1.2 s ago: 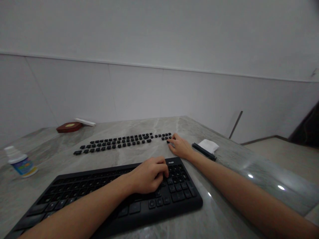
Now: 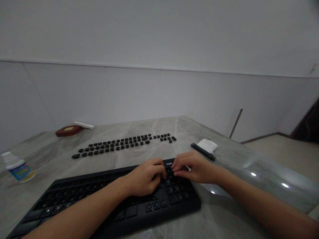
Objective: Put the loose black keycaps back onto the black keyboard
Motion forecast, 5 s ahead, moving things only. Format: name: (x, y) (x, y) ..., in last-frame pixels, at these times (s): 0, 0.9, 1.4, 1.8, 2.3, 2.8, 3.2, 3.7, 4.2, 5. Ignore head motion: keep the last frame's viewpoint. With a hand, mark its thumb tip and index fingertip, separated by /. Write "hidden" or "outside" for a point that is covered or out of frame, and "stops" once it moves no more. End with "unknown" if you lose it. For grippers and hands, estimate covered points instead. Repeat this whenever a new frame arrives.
small black keycap: (174, 171) (170, 180) stops
left hand: (157, 176)/(165, 181) (157, 176)/(165, 181) (157, 176)/(165, 181) (157, 176)/(165, 181) (157, 176)/(165, 181) (157, 176)/(165, 181) (157, 177)/(168, 180) (159, 179)/(173, 183) (161, 178)/(171, 180) (161, 177)/(171, 178)
right hand: (175, 174)/(175, 173) (176, 184)/(173, 186) (176, 183)/(173, 187) (178, 182)/(174, 187) (177, 182)/(174, 186) (177, 184)/(175, 187) (181, 178)/(177, 182) (180, 187)/(179, 192) (173, 171)/(179, 180) (172, 145)/(170, 141)

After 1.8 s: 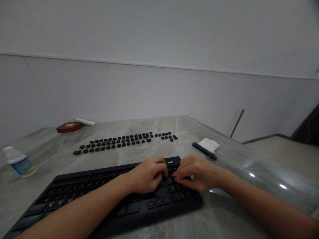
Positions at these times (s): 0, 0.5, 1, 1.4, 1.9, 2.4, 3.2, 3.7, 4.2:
small black keycap: (172, 140) (172, 140) (172, 140) (172, 140) (172, 140) (172, 140) (172, 141) (174, 150) (179, 175)
left hand: (159, 174)/(168, 180) (159, 175)/(167, 179) (159, 174)/(168, 179) (159, 175)/(171, 179) (161, 177)/(175, 181) (163, 176)/(173, 179) stops
right hand: (180, 181)/(176, 185) (180, 181)/(176, 184) (179, 182)/(177, 185) (184, 177)/(180, 180) (183, 185)/(182, 191) (176, 169)/(181, 178) (174, 144)/(172, 140) (176, 151)/(174, 153) (181, 179)/(184, 181)

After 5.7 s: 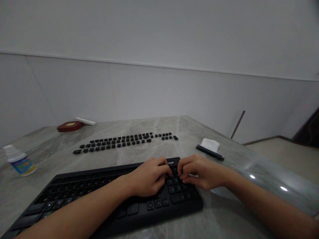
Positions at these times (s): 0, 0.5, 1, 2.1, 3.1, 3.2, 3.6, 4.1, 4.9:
long black keycap: (175, 137) (175, 137) (175, 137) (175, 137) (174, 153) (170, 160) (168, 162) (171, 165) (187, 176)
left hand: (163, 177)/(172, 178) (163, 177)/(173, 178) (162, 177)/(173, 178) (163, 177)/(173, 178) (166, 171)/(172, 156) (168, 171)/(172, 157) (166, 166)/(171, 158) (168, 170)/(170, 158) (167, 171)/(172, 162)
right hand: (186, 181)/(187, 184) (187, 173)/(192, 176) (179, 172)/(190, 179) (179, 145)/(181, 149) (174, 155)/(178, 157) (171, 162)/(176, 163) (172, 171)/(171, 168) (171, 173)/(167, 158) (189, 183)/(187, 175)

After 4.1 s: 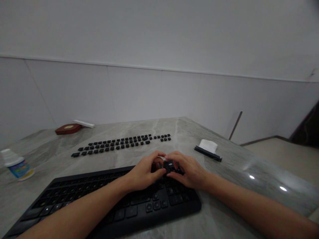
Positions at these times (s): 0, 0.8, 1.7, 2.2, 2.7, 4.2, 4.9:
long black keycap: (169, 167) (185, 178) stops
left hand: (167, 171)/(168, 160) (165, 173)/(171, 164) (165, 174)/(172, 171) (165, 174)/(172, 170) (165, 175)/(172, 171) (164, 175)/(171, 173) (164, 175)/(171, 173)
right hand: (169, 175)/(166, 160) (187, 185)/(185, 176) (187, 186)/(191, 182) (186, 184)/(183, 178) (188, 185)/(190, 182) (187, 184)/(182, 177) (192, 154)/(202, 165)

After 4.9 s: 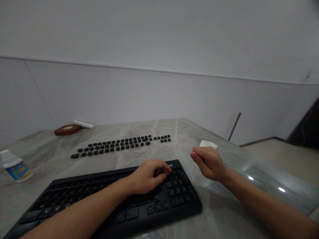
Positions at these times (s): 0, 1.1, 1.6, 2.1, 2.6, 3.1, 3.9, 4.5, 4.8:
small black keycap: (169, 139) (169, 139) (169, 139) (171, 141) (175, 143) (166, 166) (165, 174) (170, 170) (174, 167)
left hand: (165, 176)/(171, 175) (166, 177)/(171, 177) (166, 176)/(171, 179) (166, 176)/(171, 179) (166, 175)/(171, 178) (169, 172)/(169, 177) (167, 174)/(166, 180) (167, 174)/(167, 178) (169, 171)/(167, 174)
right hand: (193, 155)/(203, 166) (181, 152)/(183, 160) (172, 143)/(170, 140) (173, 143)/(170, 141) (175, 143)/(174, 144) (168, 173)/(172, 172) (165, 182)/(172, 183) (169, 173)/(164, 165) (170, 170)/(165, 165)

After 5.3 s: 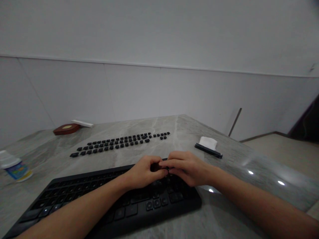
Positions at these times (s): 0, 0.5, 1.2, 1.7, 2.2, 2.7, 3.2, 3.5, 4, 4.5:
small black keycap: (168, 170) (168, 170) (178, 168) (176, 172) stops
left hand: (168, 172)/(163, 175) (168, 173)/(166, 174) (166, 172)/(169, 172) (165, 173)/(170, 175) (164, 175)/(170, 177) (168, 179)/(175, 175) stops
right hand: (171, 171)/(161, 169) (171, 172)/(166, 168) (179, 173)/(178, 169) (178, 178)/(177, 172) (178, 177)/(177, 173) stops

